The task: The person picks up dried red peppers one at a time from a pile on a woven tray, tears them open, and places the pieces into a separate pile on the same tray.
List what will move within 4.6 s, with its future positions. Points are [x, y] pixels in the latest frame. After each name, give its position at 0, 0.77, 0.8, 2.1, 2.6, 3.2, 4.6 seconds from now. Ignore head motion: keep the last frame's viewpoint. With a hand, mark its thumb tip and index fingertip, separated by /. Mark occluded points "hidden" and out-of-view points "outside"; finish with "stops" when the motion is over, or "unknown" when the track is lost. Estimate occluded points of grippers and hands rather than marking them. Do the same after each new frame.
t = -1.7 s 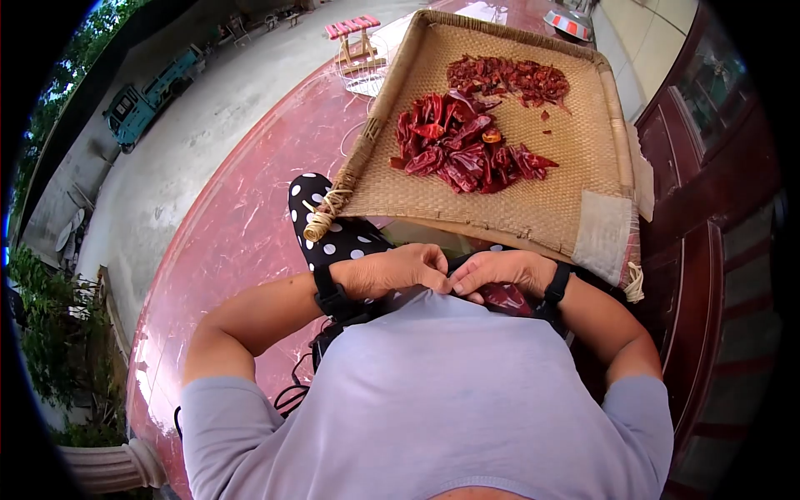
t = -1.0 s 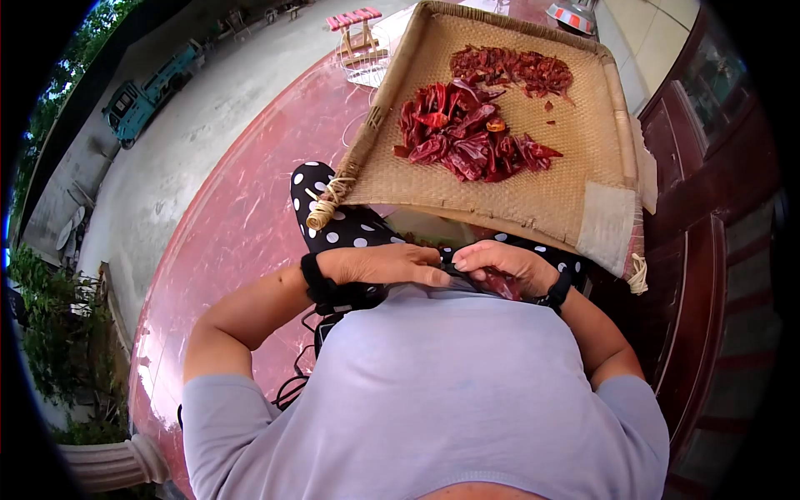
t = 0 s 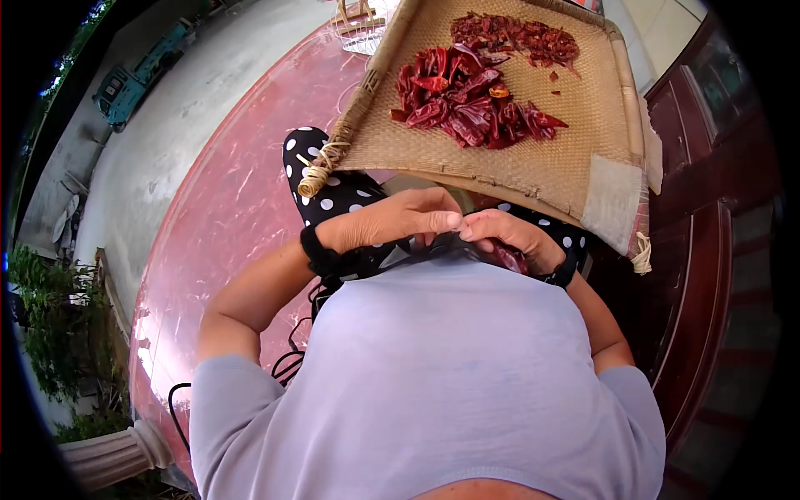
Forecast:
dried red pepper: hidden hidden hidden hidden [506, 118] [448, 162] hidden
left hand: [458, 227]/[456, 225] [393, 277]/[389, 259] [388, 280]/[385, 262] [406, 213]/[409, 195] [462, 155]/[465, 140] [439, 160]/[441, 152] [429, 182]/[430, 169]
right hand: [466, 234]/[475, 248] [456, 243]/[470, 249] [455, 243]/[470, 250] [502, 158]/[503, 148] [521, 127]/[531, 124] [520, 137]/[528, 126] [484, 117]/[487, 102]

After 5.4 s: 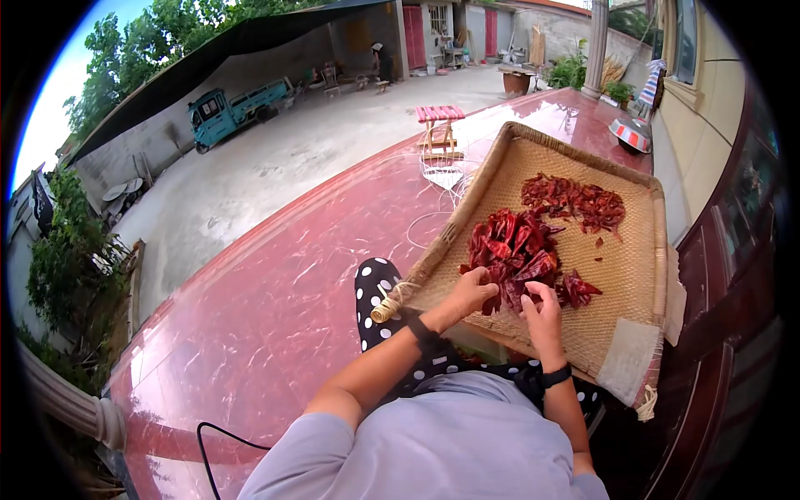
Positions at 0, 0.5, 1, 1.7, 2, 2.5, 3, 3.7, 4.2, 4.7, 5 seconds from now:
dried red pepper: [492, 297] [462, 348] hidden hidden hidden hidden hidden hidden hidden hidden hidden
dried red pepper: hidden [512, 298] [500, 304] [480, 324] hidden hidden hidden hidden hidden hidden hidden
dried red pepper: hidden hidden hidden hidden hidden [550, 295] [525, 295] hidden hidden hidden hidden
dried red pepper: hidden hidden hidden hidden hidden hidden hidden [555, 308] [533, 309] [491, 333] hidden
left hand: [497, 290]/[497, 285] [467, 340]/[477, 330] [500, 284]/[492, 275] [474, 336]/[484, 315] [476, 344]/[483, 336] [496, 342]/[502, 337] [516, 292]/[513, 285] [485, 340]/[486, 335] [519, 323]/[522, 305] [480, 329]/[486, 324] [477, 351]/[469, 343]
right hand: [524, 300]/[528, 285] [516, 309]/[517, 293] [512, 306]/[507, 295] [535, 303]/[544, 278] [548, 299]/[558, 280] [544, 302]/[555, 283] [534, 299]/[533, 292] [553, 315]/[560, 305] [551, 309]/[549, 299] [560, 306]/[569, 291] [544, 299]/[554, 287]

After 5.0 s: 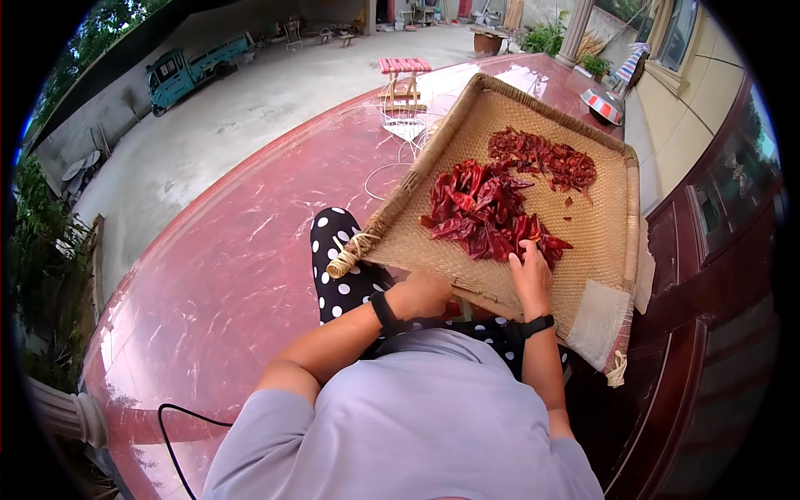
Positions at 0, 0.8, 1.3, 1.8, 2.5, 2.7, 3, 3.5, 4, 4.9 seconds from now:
dried red pepper: hidden [521, 267] [503, 250] [448, 301] hidden hidden hidden hidden hidden hidden
dried red pepper: hidden hidden [508, 271] [513, 260] [480, 269] [464, 263] [440, 296] hidden hidden hidden
dried red pepper: hidden hidden hidden hidden hidden hidden hidden [545, 226] [511, 246] [485, 288]
left hand: [441, 307]/[433, 299] [478, 279]/[482, 274] [495, 249]/[493, 227] [439, 294]/[441, 287] [482, 261]/[482, 252] [461, 253]/[462, 244] [438, 292]/[448, 290] [443, 297]/[447, 293] [461, 297]/[457, 286] [446, 292]/[451, 284]
right hand: [512, 255]/[523, 243] [538, 253]/[542, 245] [526, 250]/[520, 242] [502, 270]/[517, 248] [488, 271]/[485, 256] [498, 257]/[502, 242] [525, 250]/[531, 229] [536, 245]/[534, 232] [515, 253]/[513, 239] [483, 265]/[478, 256]

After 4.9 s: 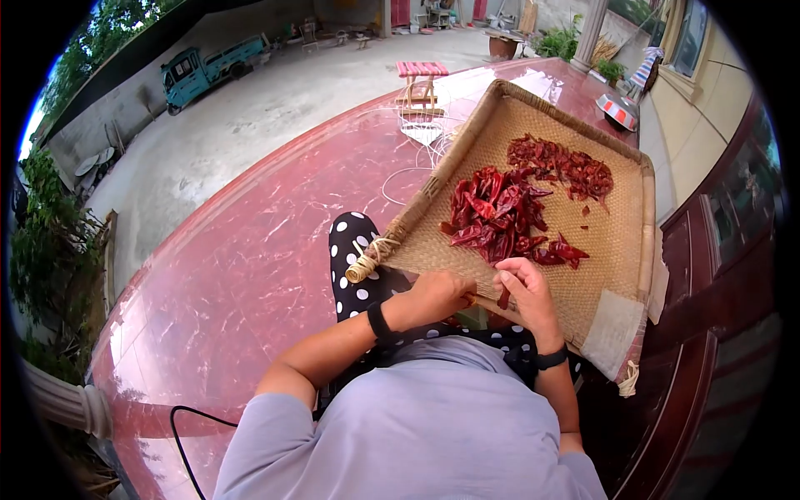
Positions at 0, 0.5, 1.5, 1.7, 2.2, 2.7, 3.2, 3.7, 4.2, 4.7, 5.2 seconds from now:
dried red pepper: hidden hidden [520, 267] [503, 276] [476, 301] hidden hidden hidden hidden hidden hidden
dried red pepper: hidden hidden hidden hidden [472, 238] [500, 275] [466, 298] hidden hidden hidden hidden
dried red pepper: hidden hidden [546, 258] [546, 258] [546, 258] [546, 258] [546, 258] [536, 250] [534, 255] [486, 268] [476, 312]
left hand: [465, 299]/[470, 292] [457, 308]/[464, 299] [509, 258]/[506, 247] [490, 258]/[490, 252] [462, 237]/[464, 230] [486, 272]/[487, 265] [472, 239]/[470, 249] [476, 246]/[472, 254] [480, 246]/[476, 251] [475, 256]/[474, 261] [472, 244]/[473, 246]
right hand: [503, 273]/[498, 265] [493, 289]/[489, 282] [512, 272]/[511, 266] [499, 281]/[498, 278] [478, 313]/[478, 298] [494, 279]/[495, 275] [480, 299]/[485, 291] [530, 262]/[537, 245] [531, 263]/[536, 245] [490, 275]/[494, 263] [481, 313]/[482, 302]

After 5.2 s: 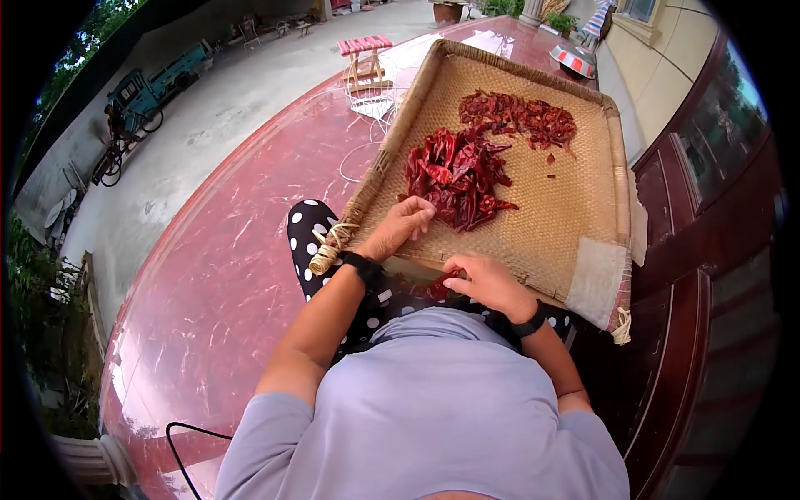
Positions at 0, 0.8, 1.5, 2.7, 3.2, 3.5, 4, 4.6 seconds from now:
dried red pepper: hidden [484, 206] [434, 288] hidden hidden hidden hidden hidden
dried red pepper: hidden hidden [434, 206] [427, 285] hidden hidden hidden hidden
dried red pepper: hidden hidden hidden hidden [488, 206] [481, 214] [469, 210] [455, 241]
right hand: [453, 282]/[453, 270] [500, 201]/[495, 195] [450, 282]/[450, 275] [440, 294]/[434, 279] [486, 216]/[490, 194] [484, 219]/[484, 200] [469, 208]/[470, 190] [461, 237]/[462, 223]

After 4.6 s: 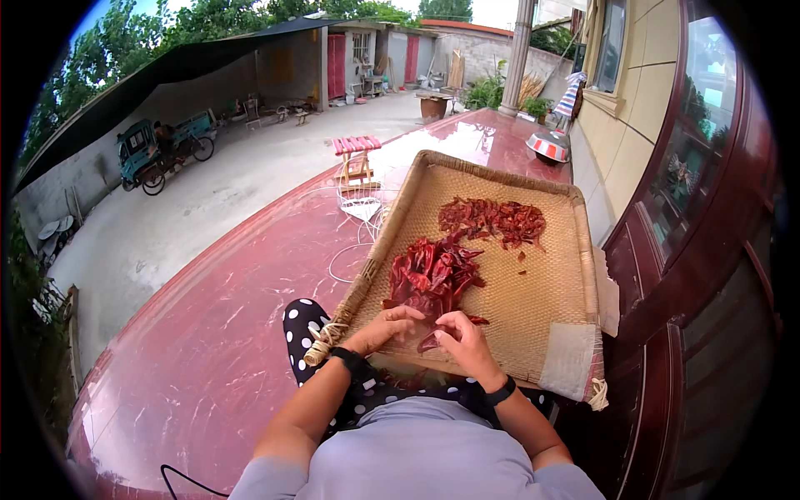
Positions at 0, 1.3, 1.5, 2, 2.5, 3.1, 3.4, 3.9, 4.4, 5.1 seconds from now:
dried red pepper: hidden [453, 331] [458, 328] [447, 323] [429, 331] [445, 324] [433, 366] [432, 370] [419, 385] hidden
right hand: [437, 335]/[438, 323] [452, 344]/[453, 315] [460, 340]/[457, 320] [445, 322]/[449, 304] [427, 331]/[431, 319] [439, 328]/[445, 322] [437, 373]/[439, 361] [429, 379]/[431, 370] [419, 392]/[415, 384] [426, 384]/[423, 377]

